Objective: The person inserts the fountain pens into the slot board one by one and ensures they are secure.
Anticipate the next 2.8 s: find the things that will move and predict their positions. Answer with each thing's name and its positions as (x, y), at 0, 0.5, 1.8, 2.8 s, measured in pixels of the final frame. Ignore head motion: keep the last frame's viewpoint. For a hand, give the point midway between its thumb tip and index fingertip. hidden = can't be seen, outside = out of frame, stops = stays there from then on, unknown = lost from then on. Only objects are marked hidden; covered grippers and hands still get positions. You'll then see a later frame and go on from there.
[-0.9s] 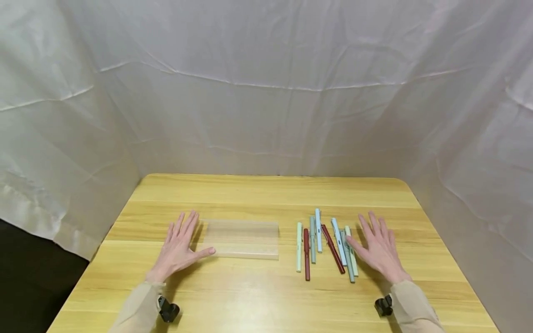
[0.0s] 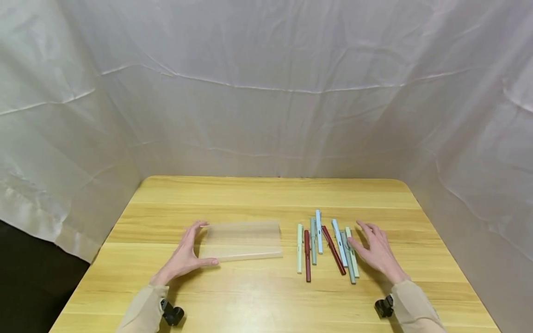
left hand: (214, 242) (220, 246) (222, 248) (223, 248)

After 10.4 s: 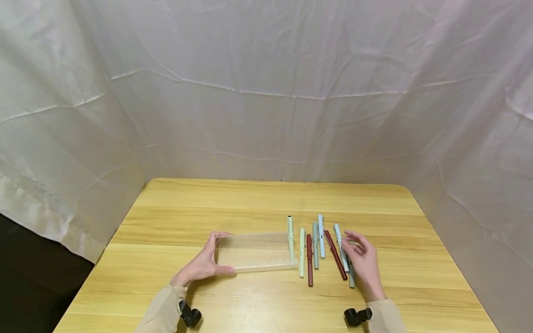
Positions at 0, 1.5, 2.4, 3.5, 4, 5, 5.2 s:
gray-green fountain pen: (351, 266) (351, 262) (354, 263) (355, 262) (353, 259) (350, 253) (348, 250)
right hand: (344, 238) (351, 246) (349, 250) (355, 244) (354, 241) (355, 239) (353, 237)

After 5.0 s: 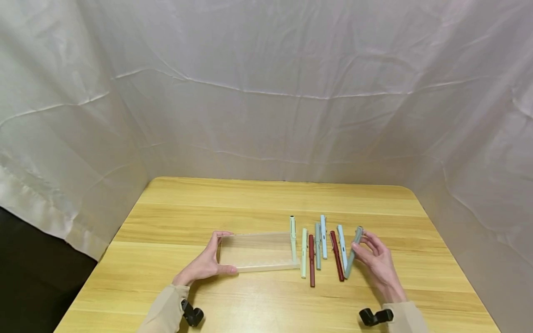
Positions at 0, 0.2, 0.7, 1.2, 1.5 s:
gray-green fountain pen: (353, 253) (351, 250) (338, 247) (326, 242) hidden
right hand: (357, 240) (356, 237) (343, 233) (328, 229) unknown

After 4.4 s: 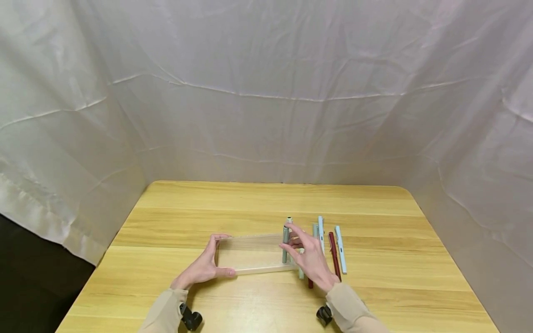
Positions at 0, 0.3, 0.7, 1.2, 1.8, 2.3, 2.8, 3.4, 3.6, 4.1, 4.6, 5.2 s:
right hand: (284, 236) (285, 236) (286, 232) (284, 230) (283, 229) (283, 228) (296, 228) (337, 230) (342, 232) (345, 235) stops

